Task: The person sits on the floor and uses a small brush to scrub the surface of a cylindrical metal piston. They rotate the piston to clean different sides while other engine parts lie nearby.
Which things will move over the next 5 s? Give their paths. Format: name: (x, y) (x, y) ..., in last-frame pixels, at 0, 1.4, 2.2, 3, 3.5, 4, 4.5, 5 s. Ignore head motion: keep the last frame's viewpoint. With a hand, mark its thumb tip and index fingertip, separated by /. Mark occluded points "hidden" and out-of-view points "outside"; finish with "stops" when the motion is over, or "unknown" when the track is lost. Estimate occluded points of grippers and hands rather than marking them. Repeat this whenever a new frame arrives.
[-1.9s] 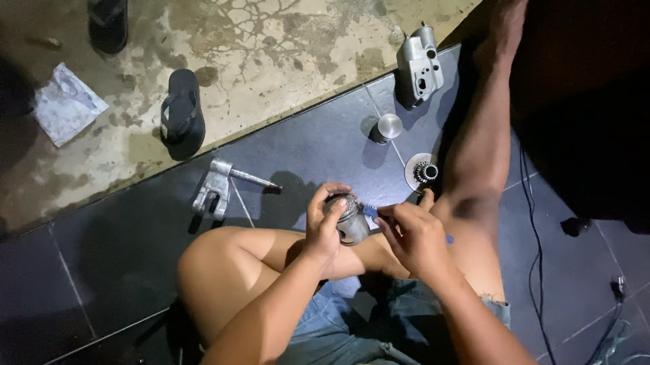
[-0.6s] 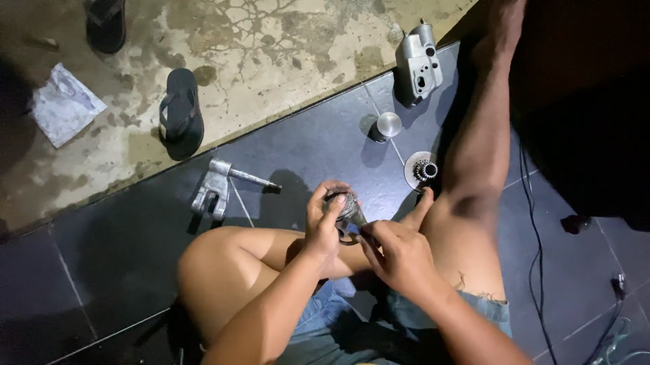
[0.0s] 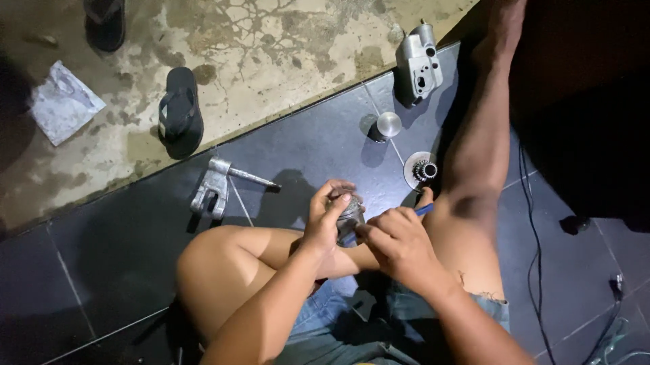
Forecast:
cylindrical metal piston: (348, 218) (350, 221) (353, 214) (355, 222) (357, 221) (357, 222) (360, 225) (358, 215)
left hand: (347, 197)/(353, 189) (350, 207)/(361, 184) (353, 211)/(359, 188) (358, 208)/(360, 178) (361, 211)/(366, 186) (362, 210)/(366, 190) (365, 226)/(368, 179) (357, 211)/(357, 176)
right hand: (369, 240)/(361, 230) (386, 230)/(388, 224) (366, 234)/(381, 232) (388, 225)/(393, 219) (380, 238)/(390, 231) (379, 235)/(385, 227) (389, 230)/(393, 221) (376, 224)/(382, 222)

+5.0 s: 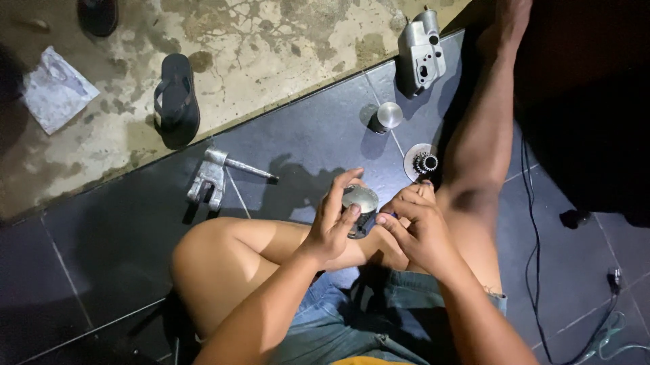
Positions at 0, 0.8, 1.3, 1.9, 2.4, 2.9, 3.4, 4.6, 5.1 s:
small blue-handled brush: (387, 215) (391, 211) (393, 211) (395, 211) (395, 211) (392, 213) (398, 207) (397, 214) (393, 209)
right hand: (377, 220)/(383, 217) (388, 215)/(394, 211) (394, 211)/(403, 208) (392, 213)/(396, 210) (392, 210)/(395, 210) (387, 214)/(393, 211) (394, 208)/(398, 205) (393, 216)/(406, 218) (387, 209)/(393, 207)

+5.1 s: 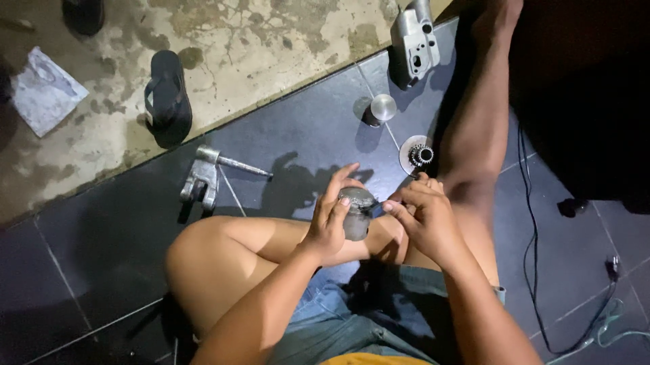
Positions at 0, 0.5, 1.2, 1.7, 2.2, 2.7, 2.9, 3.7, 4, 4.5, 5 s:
small blue-handled brush: (391, 206) (380, 212) (379, 210) (381, 209) (390, 205) (389, 204) (391, 193) (393, 192) (393, 191) (384, 204) (377, 207)
left hand: (347, 198)/(354, 165) (339, 196)/(348, 165) (337, 194)/(341, 164) (339, 197)/(341, 166) (344, 201)/(354, 169) (341, 196)/(350, 166) (345, 197)/(341, 159) (348, 195)/(351, 172) stops

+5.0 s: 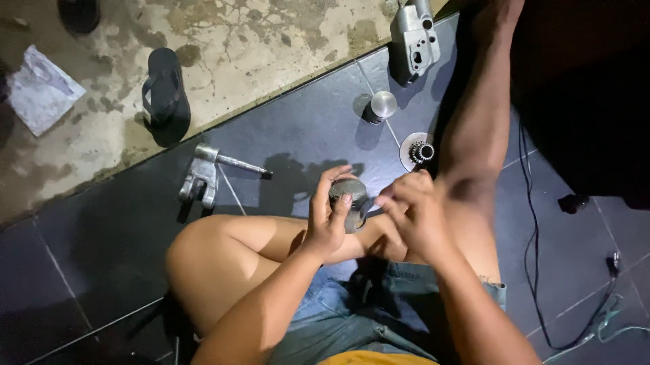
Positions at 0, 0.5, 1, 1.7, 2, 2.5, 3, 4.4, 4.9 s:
small blue-handled brush: (378, 206) (390, 198) (381, 208) (380, 210) (377, 214) (392, 197) (380, 209) stops
left hand: (348, 195)/(348, 168) (343, 199)/(347, 164) (348, 195)/(351, 165) (344, 189)/(347, 170) (342, 196)/(349, 166) (337, 188)/(347, 166) (347, 201)/(352, 180) (341, 193)/(350, 169) (354, 195)/(346, 163)
right hand: (378, 201)/(384, 198) (386, 199)/(396, 197) (372, 211)/(383, 206) (369, 218)/(383, 212) (367, 217)/(381, 214) (384, 198)/(397, 197) (373, 210)/(387, 209) (379, 217)/(388, 212) (378, 215)/(387, 210)

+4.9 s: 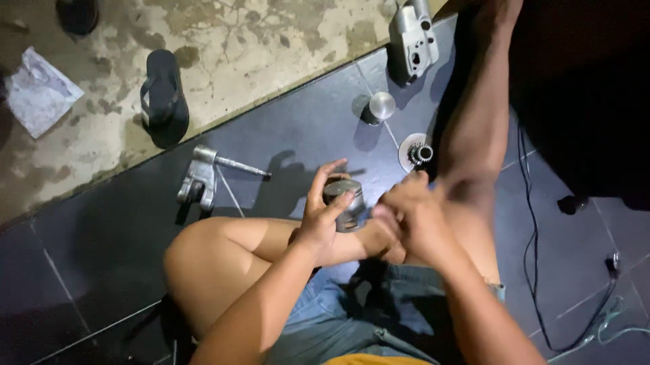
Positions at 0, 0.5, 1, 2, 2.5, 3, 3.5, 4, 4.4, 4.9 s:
small blue-handled brush: (380, 212) (376, 217) (392, 187) (375, 211) (379, 198) (364, 221) (388, 197) (387, 193) (422, 224) (400, 227)
left hand: (351, 195)/(343, 163) (350, 191)/(352, 164) (351, 188)/(349, 163) (334, 186)/(341, 167) (347, 189)/(349, 168) (335, 194)/(342, 176) (332, 189)/(346, 177) (329, 190)/(343, 173) (342, 198)/(357, 180) (345, 195)/(360, 179)
right hand: (376, 215)/(384, 210) (365, 223)/(379, 218) (382, 185)/(397, 202) (362, 208)/(378, 215) (370, 191)/(382, 202) (353, 214)/(371, 221) (375, 187)/(388, 199) (382, 191)/(388, 200) (403, 212)/(392, 220) (381, 215)/(358, 214)

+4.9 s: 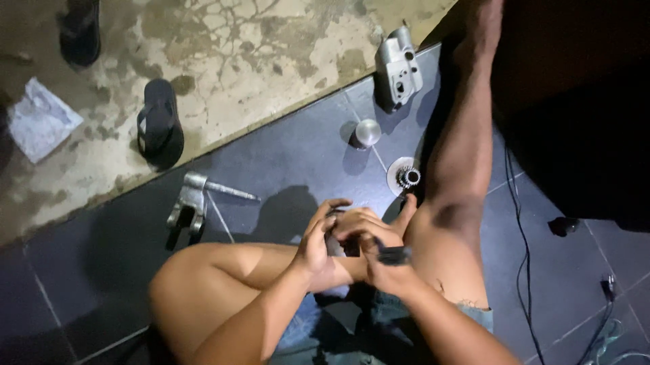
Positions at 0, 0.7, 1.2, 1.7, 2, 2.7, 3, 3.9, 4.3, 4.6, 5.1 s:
cylindrical metal piston: (337, 237) (345, 235) (344, 231) (346, 234) (339, 221) (317, 206) (324, 207) (320, 206) (329, 208) (326, 206) (321, 202)
small blue-handled brush: (382, 250) (376, 246) (377, 250) (370, 251) (426, 244) (349, 246) (341, 234) (335, 232) (343, 231) (341, 232) (334, 230)
left hand: (333, 218)/(348, 203) (339, 216)/(355, 217) (337, 215)/(352, 211) (339, 219)/(355, 214) (329, 207)/(341, 196) (296, 190)/(312, 188) (310, 195)/(313, 187) (299, 191)/(309, 188) (309, 193)/(322, 193) (305, 192)/(317, 192) (297, 187)/(310, 184)
right hand: (362, 239)/(343, 238) (361, 246)/(355, 235) (379, 247)/(364, 232) (375, 257)/(364, 240) (416, 237)/(412, 234) (354, 261)/(348, 238) (352, 253)/(339, 226) (351, 265)/(339, 234) (356, 255)/(343, 225) (359, 255)/(346, 232) (355, 254)/(340, 231)

